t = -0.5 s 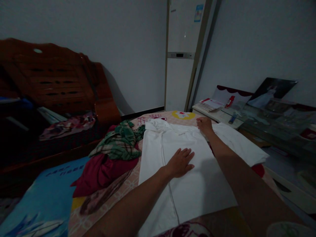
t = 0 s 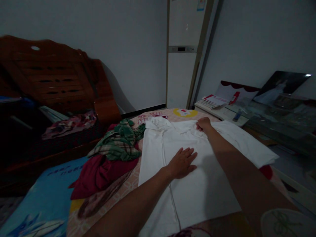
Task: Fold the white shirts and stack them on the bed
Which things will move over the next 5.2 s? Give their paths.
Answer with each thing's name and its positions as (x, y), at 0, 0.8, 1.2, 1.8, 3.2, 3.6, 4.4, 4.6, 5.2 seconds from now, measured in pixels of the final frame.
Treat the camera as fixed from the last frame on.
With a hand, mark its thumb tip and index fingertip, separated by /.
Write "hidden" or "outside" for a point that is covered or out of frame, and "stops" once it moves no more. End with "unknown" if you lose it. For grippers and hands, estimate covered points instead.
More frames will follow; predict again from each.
white shirt: (183, 168) (183, 167) (181, 166) (181, 167) hidden (182, 160) (182, 163) stops
left hand: (197, 168)/(197, 154) (197, 168)/(198, 155) (176, 148)/(179, 146) (181, 149)/(183, 144) (184, 151)/(184, 142) (183, 151)/(183, 144) (182, 152)/(183, 145) (182, 153)/(183, 145) (201, 178)/(202, 173)
right hand: (195, 125)/(195, 124) (194, 124)/(191, 122) (178, 125)/(175, 122) (175, 123)/(174, 121) unknown

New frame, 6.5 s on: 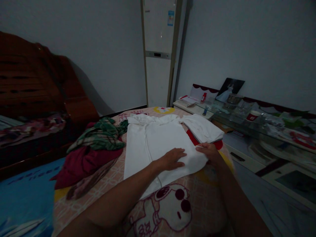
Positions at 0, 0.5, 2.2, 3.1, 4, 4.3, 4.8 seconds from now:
left hand: (184, 165)/(187, 155) (171, 147)/(167, 135) (172, 150)/(172, 148) (168, 152)/(170, 151) (167, 155)/(168, 154) stops
right hand: (196, 148)/(195, 149) (169, 166)/(167, 159) unknown

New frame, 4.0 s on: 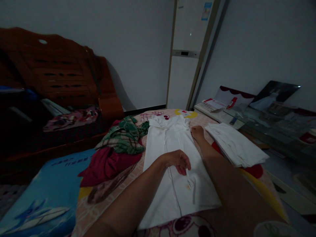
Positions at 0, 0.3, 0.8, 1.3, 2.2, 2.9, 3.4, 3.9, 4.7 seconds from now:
left hand: (189, 171)/(191, 170) (189, 171)/(191, 170) (188, 172)/(189, 172) (188, 169)/(187, 169) (193, 190)/(201, 186) (195, 195)/(201, 198) (195, 206)/(208, 201) unknown
right hand: (192, 129)/(189, 130) (178, 127)/(180, 128) (178, 126)/(178, 129) (197, 143)/(194, 142) (204, 155)/(203, 156) (206, 156)/(204, 155) (199, 162)/(197, 160) (198, 160)/(196, 160) (196, 162)/(195, 160)

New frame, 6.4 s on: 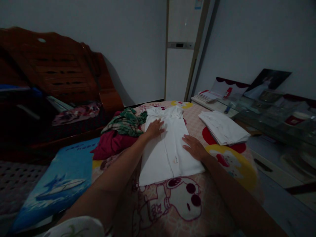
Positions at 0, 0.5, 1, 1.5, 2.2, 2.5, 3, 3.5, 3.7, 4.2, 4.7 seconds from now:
left hand: (163, 131)/(164, 123) (169, 141)/(170, 130) (176, 150)/(179, 140) (183, 148)/(179, 154) (187, 154)/(184, 154) (186, 154)/(183, 152) (186, 151)/(182, 149) (187, 148)/(183, 149) (188, 147)/(183, 150) (185, 150)/(183, 149) (186, 152)/(183, 150)
right hand: (183, 146)/(181, 139) (183, 146)/(181, 139) (175, 154)/(180, 157) (182, 150)/(186, 153) (185, 146)/(190, 151) (182, 155)/(189, 154) (188, 145)/(189, 151) (184, 146)/(190, 156) (182, 154)/(190, 155) (186, 145)/(189, 155) (185, 150)/(190, 156)

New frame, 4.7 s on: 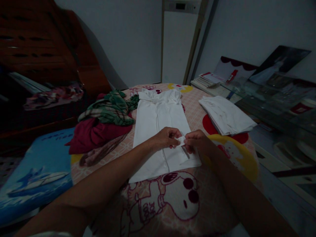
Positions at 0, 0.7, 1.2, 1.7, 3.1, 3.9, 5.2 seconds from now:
left hand: (184, 144)/(181, 141) (182, 143)/(180, 140) (181, 142)/(178, 139) (181, 142)/(180, 142) (182, 140)/(184, 137) (181, 136)/(182, 130) (182, 136)/(179, 138)
right hand: (184, 142)/(189, 149) (186, 141)/(187, 145) (186, 139)/(187, 142) (182, 147)/(183, 149) (180, 151)/(188, 153) (181, 143)/(181, 143) (184, 138)/(185, 142)

